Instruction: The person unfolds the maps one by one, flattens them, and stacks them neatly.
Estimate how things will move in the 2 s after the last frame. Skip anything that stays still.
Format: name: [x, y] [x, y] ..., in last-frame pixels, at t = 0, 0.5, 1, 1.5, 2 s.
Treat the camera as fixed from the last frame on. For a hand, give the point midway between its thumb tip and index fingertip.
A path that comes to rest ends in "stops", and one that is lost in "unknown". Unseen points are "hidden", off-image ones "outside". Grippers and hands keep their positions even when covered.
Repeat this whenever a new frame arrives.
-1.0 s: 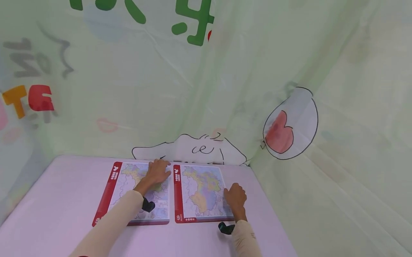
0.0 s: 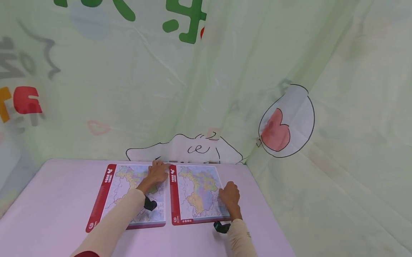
red-edged folding map of China: [198, 193] [200, 192] [200, 192] [197, 189] [193, 186]
left hand: [179, 168] [182, 171] [184, 176] [178, 173] [169, 171]
right hand: [233, 189] [235, 191] [235, 191] [231, 187] [229, 181]

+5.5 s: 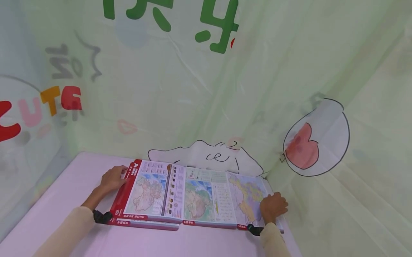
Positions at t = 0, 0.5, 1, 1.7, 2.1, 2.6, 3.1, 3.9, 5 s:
left hand: [137, 174] [141, 167] [141, 170] [137, 178] [136, 184] [132, 184] [124, 209] [117, 222] [121, 215]
right hand: [282, 197] [222, 185] [197, 207] [197, 207] unknown

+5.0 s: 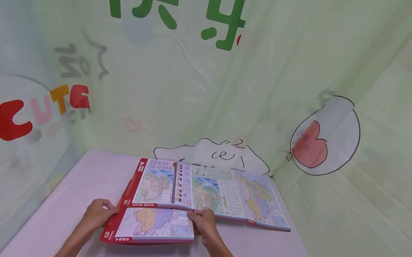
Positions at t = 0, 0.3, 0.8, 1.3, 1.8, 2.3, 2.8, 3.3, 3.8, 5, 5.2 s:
red-edged folding map of China: [152, 219] [153, 220] [157, 226] [162, 227] [165, 228] [170, 203] [174, 192] [175, 187] [178, 186] [212, 185] [215, 187]
left hand: [128, 211] [129, 212] [127, 222] [122, 225] [126, 224] [145, 202] [154, 191] [156, 187] [153, 187] [145, 187] [143, 187]
right hand: [197, 214] [198, 215] [202, 221] [208, 227] [212, 224] [213, 205] [216, 193] [216, 190] [218, 189] [269, 194] [278, 197]

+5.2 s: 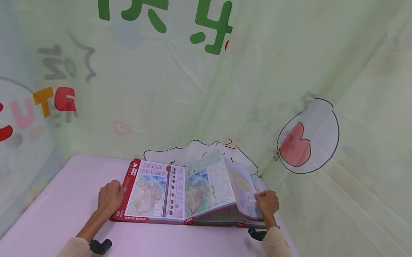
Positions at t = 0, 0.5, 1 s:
right hand: [267, 195] [282, 203] unknown

